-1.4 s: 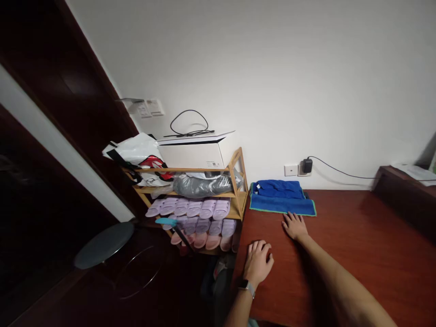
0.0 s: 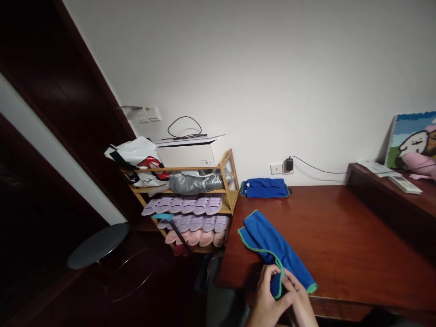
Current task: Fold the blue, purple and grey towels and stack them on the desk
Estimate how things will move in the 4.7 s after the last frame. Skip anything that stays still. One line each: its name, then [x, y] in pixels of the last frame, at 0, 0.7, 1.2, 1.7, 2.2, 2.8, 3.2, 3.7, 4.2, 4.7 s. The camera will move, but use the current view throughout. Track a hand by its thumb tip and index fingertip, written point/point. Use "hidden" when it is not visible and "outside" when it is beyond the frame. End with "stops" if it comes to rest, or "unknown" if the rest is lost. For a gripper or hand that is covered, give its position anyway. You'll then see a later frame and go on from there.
blue towel with green trim: [274, 250] [277, 264] [309, 263] [311, 223] [304, 215] [295, 236] [295, 243] stops
left hand: [292, 293]/[283, 275] [254, 254]/[257, 254] unknown
right hand: [283, 276]/[278, 269] [303, 259]/[297, 256] outside/[435, 211] [407, 174]/[407, 174] [401, 218]/[397, 216] [384, 275]/[380, 276] [395, 284]/[394, 284] [322, 235]/[320, 225] [293, 212]/[294, 205] [325, 209]/[326, 203]

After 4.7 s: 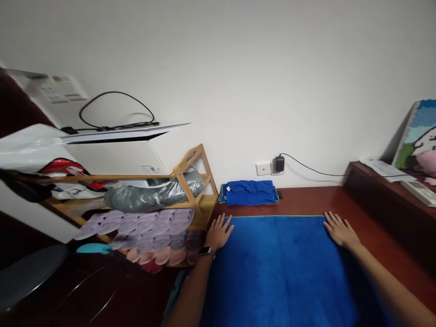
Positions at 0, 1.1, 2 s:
left hand: [232, 225]/[230, 215] [260, 235]/[260, 222] [261, 293]/[257, 267]
right hand: [322, 222]/[323, 213] [300, 235]/[299, 223] [301, 302]/[301, 273]

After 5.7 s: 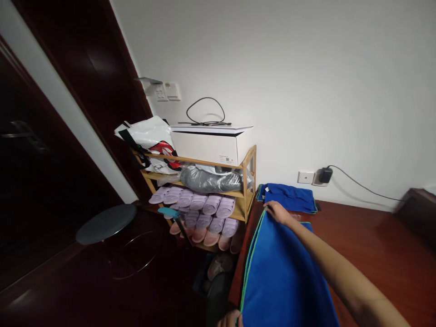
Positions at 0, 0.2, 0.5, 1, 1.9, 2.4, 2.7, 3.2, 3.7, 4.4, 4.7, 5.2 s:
blue towel with green trim: [285, 272] [287, 288] [305, 269] outside [318, 284] [326, 295] [319, 286] [312, 277] stops
right hand: [266, 209]/[263, 209] [294, 202]/[290, 203] [397, 208]/[376, 202] outside [342, 293]/[345, 274] [352, 271]/[359, 260] [338, 254]/[343, 242] [328, 239]/[329, 230] [328, 234]/[329, 224] [328, 236]/[328, 226] [333, 252]/[332, 239] [336, 264]/[337, 250]

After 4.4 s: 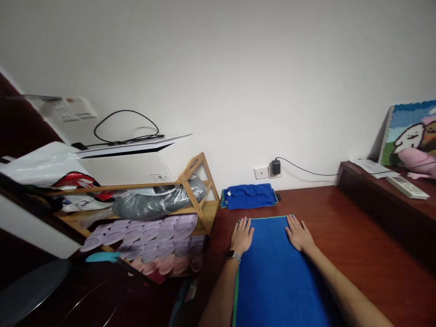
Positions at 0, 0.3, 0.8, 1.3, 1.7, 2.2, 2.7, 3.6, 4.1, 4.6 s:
left hand: [252, 227]/[251, 218] [279, 244]/[277, 229] [247, 258]/[244, 244] [294, 282]/[287, 261] [257, 298]/[254, 273] [277, 318]/[270, 287] [297, 318]/[292, 285] [277, 256]/[274, 240] [277, 228]/[273, 218] [257, 227]/[255, 216]
right hand: [286, 226]/[287, 216] [290, 242]/[290, 228] [293, 252]/[294, 238] [300, 275]/[299, 255] [304, 282]/[304, 261] [308, 304]/[306, 277] [312, 318]/[311, 287] [292, 243]/[292, 230] [284, 229]/[287, 218] [284, 228]/[287, 218]

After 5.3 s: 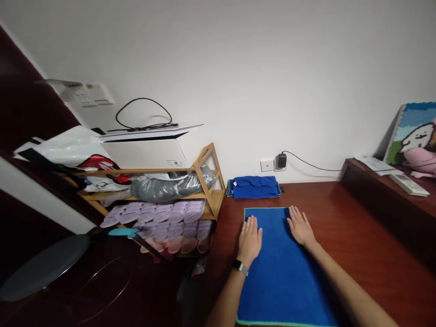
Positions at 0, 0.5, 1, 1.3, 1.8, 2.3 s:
blue towel with green trim: [276, 261] [276, 261] [276, 261] [276, 261] [277, 261] [298, 251]
left hand: [261, 230]/[257, 218] [259, 253]/[255, 237] [283, 264]/[279, 244] [255, 264]/[251, 246] [241, 262]/[245, 251] [293, 291]/[291, 269]
right hand: [288, 221]/[290, 210] [293, 244]/[294, 230] [286, 270]/[288, 251] [286, 271]/[288, 252] [280, 239]/[277, 226] [304, 227]/[304, 216]

